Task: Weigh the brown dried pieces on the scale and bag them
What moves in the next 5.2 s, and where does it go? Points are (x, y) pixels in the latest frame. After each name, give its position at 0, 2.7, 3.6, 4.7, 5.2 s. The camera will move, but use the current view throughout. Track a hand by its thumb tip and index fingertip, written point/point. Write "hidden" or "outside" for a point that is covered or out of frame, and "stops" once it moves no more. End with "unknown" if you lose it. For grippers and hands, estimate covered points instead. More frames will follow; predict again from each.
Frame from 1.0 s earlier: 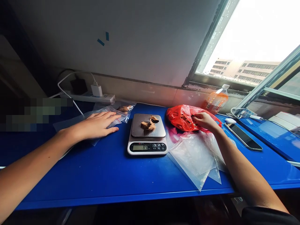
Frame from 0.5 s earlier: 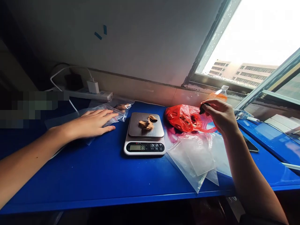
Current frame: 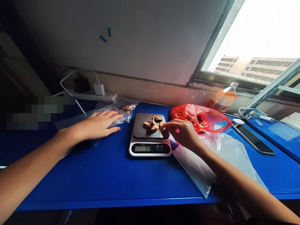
clear zip bag: (199, 166) (210, 139) (91, 145) (89, 157) (85, 191)
left hand: (120, 128)/(122, 115) (124, 115)/(126, 104) (130, 122)/(133, 120) (119, 121)/(120, 124) (95, 130)/(91, 132)
right hand: (166, 126)/(161, 129) (227, 110)/(224, 113) (127, 120)/(134, 127) (119, 124)/(129, 130) (111, 142)/(117, 144)

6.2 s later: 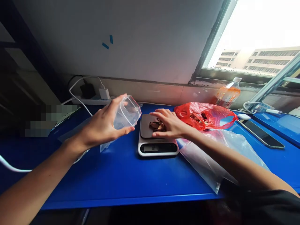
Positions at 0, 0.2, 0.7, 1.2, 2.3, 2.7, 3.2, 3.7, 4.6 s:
clear zip bag: (122, 119) (127, 120) (129, 121) (127, 121) (132, 121) (134, 125) (130, 130) (128, 127) (131, 146)
bunch of brown dried pieces: (157, 126) (156, 123) (155, 115) (135, 95) (129, 127) (133, 132) (131, 145) (128, 145) (134, 166)
left hand: (134, 127)/(126, 94) (135, 131)/(132, 100) (138, 131)/(134, 102) (142, 128)/(130, 99) (143, 133)/(130, 101) (120, 107)/(111, 89) (117, 103)/(114, 106) (119, 103)/(117, 105) (122, 115)/(123, 122)
right hand: (151, 134)/(150, 113) (150, 131)/(151, 124) (148, 118)/(153, 117) (127, 74)/(132, 85) (144, 111)/(141, 110) (149, 111)/(157, 117) (152, 108)/(155, 103) (151, 108)/(151, 103) (127, 113)/(116, 105)

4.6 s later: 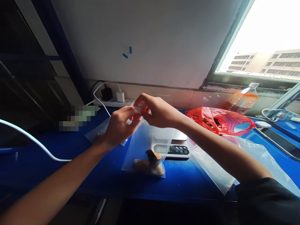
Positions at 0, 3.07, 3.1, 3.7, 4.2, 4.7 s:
clear zip bag: (148, 145) (127, 133) (127, 133) (128, 133) (130, 136) (130, 136)
bunch of brown dried pieces: (149, 164) (131, 143) stops
bunch of tan dried pieces: hidden hidden hidden hidden (225, 111) (175, 113)
left hand: (141, 116)/(141, 122) (139, 116)/(138, 103) (139, 117)/(138, 104) (139, 118)/(141, 106) (141, 119)/(141, 108) (141, 122)/(142, 112)

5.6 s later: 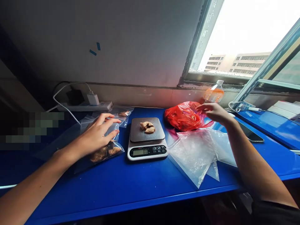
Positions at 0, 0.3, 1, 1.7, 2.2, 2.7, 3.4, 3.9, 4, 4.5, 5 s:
long brown dried piece: hidden hidden hidden hidden hidden (199, 105) (154, 134) (151, 129) (154, 129) (146, 134) (146, 134)
left hand: (119, 129)/(119, 123) (119, 129)/(120, 124) (119, 130)/(119, 125) (120, 130)/(120, 125) (117, 129)/(118, 125) (117, 130)/(120, 127) (119, 132)/(121, 129) (118, 133)/(121, 131) stops
right hand: (205, 113)/(197, 109) (195, 120)/(196, 120) (161, 122)/(158, 120) (187, 119)/(185, 119) (193, 113)/(193, 113) (200, 105)/(200, 105) (158, 131)/(155, 135) (151, 125)/(151, 128) (153, 124)/(153, 125) (159, 129)/(152, 130) (154, 135)/(150, 140)

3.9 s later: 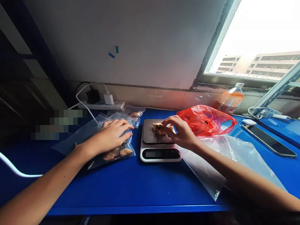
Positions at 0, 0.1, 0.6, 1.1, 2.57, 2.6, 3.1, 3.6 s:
long brown dried piece: (164, 131) (167, 131) (159, 135) stops
dark dried piece: hidden hidden hidden (164, 139) (152, 125) (151, 125) (149, 126) (227, 95)
left hand: (131, 132)/(133, 130) (131, 133)/(133, 130) (132, 133)/(134, 131) (131, 134)/(133, 131) (152, 130)/(151, 126) (151, 129)/(150, 125) (146, 129)/(148, 127) (219, 101)/(226, 92)
right hand: (164, 127)/(164, 129) (167, 125)/(167, 127) (173, 131)/(166, 131) (167, 137)/(163, 141) (170, 132)/(165, 133) (170, 131)/(166, 133) (216, 104)/(209, 106) (196, 122)/(187, 111)

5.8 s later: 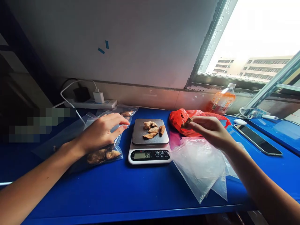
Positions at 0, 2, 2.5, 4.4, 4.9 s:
small brown dried piece: (187, 123) (159, 137) (159, 137) hidden hidden
left hand: (126, 126)/(129, 126) (127, 128)/(130, 129) (130, 133)/(134, 133) (129, 134)/(133, 133) (128, 134)/(132, 134)

